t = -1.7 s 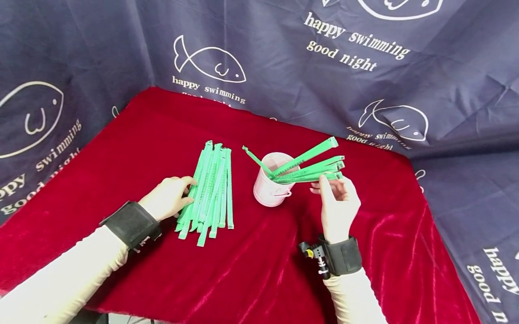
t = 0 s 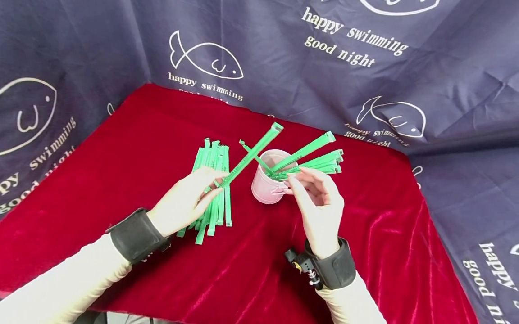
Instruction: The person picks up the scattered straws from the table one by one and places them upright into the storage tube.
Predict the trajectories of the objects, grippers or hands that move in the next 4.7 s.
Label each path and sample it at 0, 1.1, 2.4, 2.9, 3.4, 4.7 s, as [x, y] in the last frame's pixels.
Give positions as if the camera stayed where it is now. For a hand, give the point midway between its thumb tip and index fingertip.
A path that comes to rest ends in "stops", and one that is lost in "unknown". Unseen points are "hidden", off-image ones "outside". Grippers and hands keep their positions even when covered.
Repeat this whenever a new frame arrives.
green wrapped straw: [238, 169] [262, 194] [307, 175] [293, 176] stops
green wrapped straw: hidden hidden hidden hidden [194, 181] [231, 145]
left hand: [220, 186] [234, 205] [187, 192] [186, 196] [188, 199] [199, 182]
right hand: [293, 178] [290, 185] [328, 172] [310, 176] [303, 179] [304, 182]

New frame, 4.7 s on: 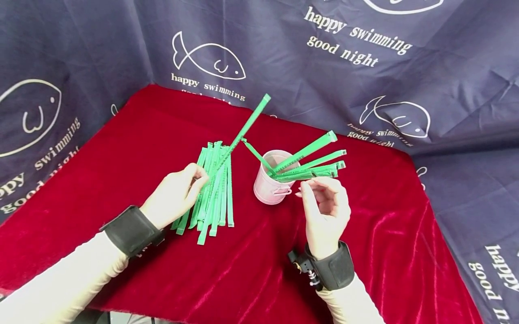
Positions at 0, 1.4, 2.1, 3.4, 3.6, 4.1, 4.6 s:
green wrapped straw: [233, 146] [281, 192] [326, 178] [291, 178] [293, 178] [298, 176] [299, 176]
green wrapped straw: hidden [194, 185] [192, 188] [188, 187] [189, 187] [193, 182] [206, 164]
left hand: [201, 182] [217, 203] [193, 197] [185, 193] [186, 193] [188, 189] [195, 175]
right hand: [306, 183] [318, 186] [355, 183] [304, 182] [308, 181] [324, 180] [314, 180]

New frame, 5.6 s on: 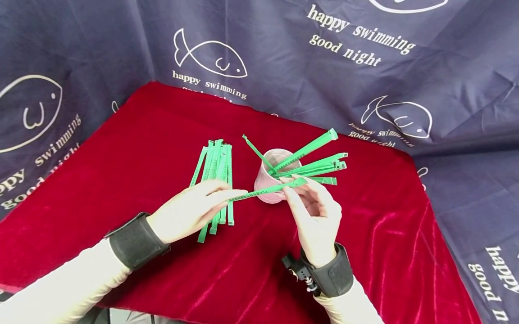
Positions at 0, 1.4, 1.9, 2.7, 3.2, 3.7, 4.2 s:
green wrapped straw: [258, 193] [326, 180] [306, 181] [296, 179] stops
green wrapped straw: [193, 183] [191, 182] [190, 182] [200, 177] [211, 167] [223, 167] [254, 184]
left hand: [232, 201] [184, 192] [181, 192] [190, 189] [197, 183] [211, 185] [229, 202]
right hand: [286, 186] [360, 184] [327, 187] [313, 181] [314, 179] [315, 186] [284, 188]

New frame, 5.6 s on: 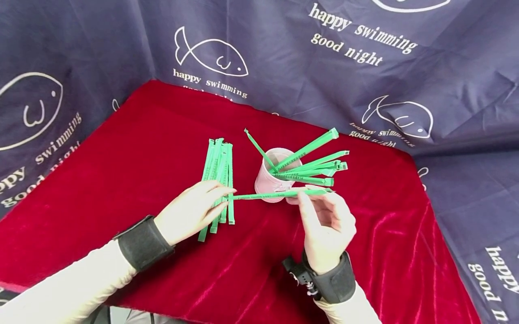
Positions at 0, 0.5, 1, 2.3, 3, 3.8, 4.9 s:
green wrapped straw: [280, 194] [322, 179] [305, 179] [299, 176] hidden hidden hidden
green wrapped straw: hidden hidden [206, 181] [205, 173] [231, 171] [256, 197] [318, 175]
left hand: [226, 201] [206, 200] [200, 195] [191, 185] [212, 185] [227, 202] [198, 202]
right hand: [301, 194] [345, 187] [323, 183] [315, 183] [295, 184] [285, 195] [354, 182]

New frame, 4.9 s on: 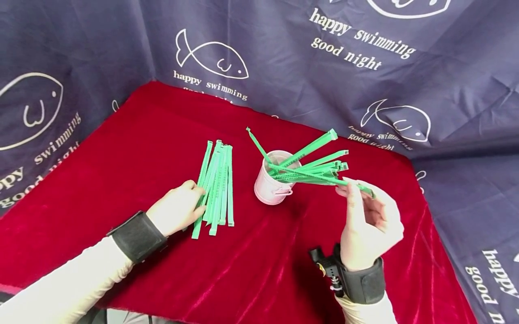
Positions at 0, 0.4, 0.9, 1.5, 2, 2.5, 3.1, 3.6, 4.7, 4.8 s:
green wrapped straw: [319, 177] [306, 179] [297, 181] [294, 181] hidden hidden hidden hidden hidden hidden
green wrapped straw: hidden [200, 186] [200, 186] [204, 181] [214, 163] [238, 167] [270, 194] [281, 184] [320, 179] [316, 179]
left hand: [198, 203] [197, 201] [194, 197] [196, 193] [204, 186] [219, 197] [226, 209] [211, 197] [194, 204] [194, 206]
right hand: [355, 184] [328, 183] [315, 182] [308, 181] [318, 181] [303, 185] [294, 191] [318, 183] [348, 182] [342, 182]

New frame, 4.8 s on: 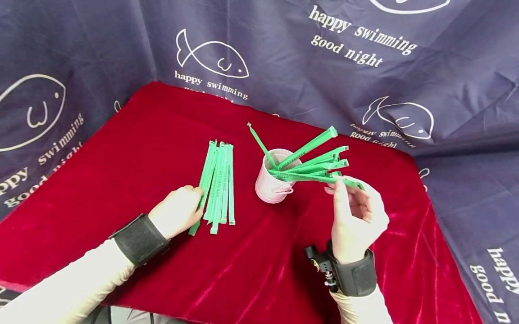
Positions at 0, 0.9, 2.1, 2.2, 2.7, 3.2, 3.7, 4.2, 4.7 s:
green wrapped straw: [315, 177] [298, 179] [297, 177] [297, 177] hidden hidden hidden hidden hidden
green wrapped straw: [204, 189] [204, 190] [216, 173] [220, 169] [251, 178] [258, 197] [261, 201] [303, 181] [310, 181]
left hand: [194, 205] [190, 210] [201, 189] [205, 189] [222, 195] [227, 205] [226, 206] [200, 194] [195, 200]
right hand: [341, 180] [311, 181] [312, 180] [312, 181] [305, 184] [291, 191] [291, 199] [344, 191] [339, 188]

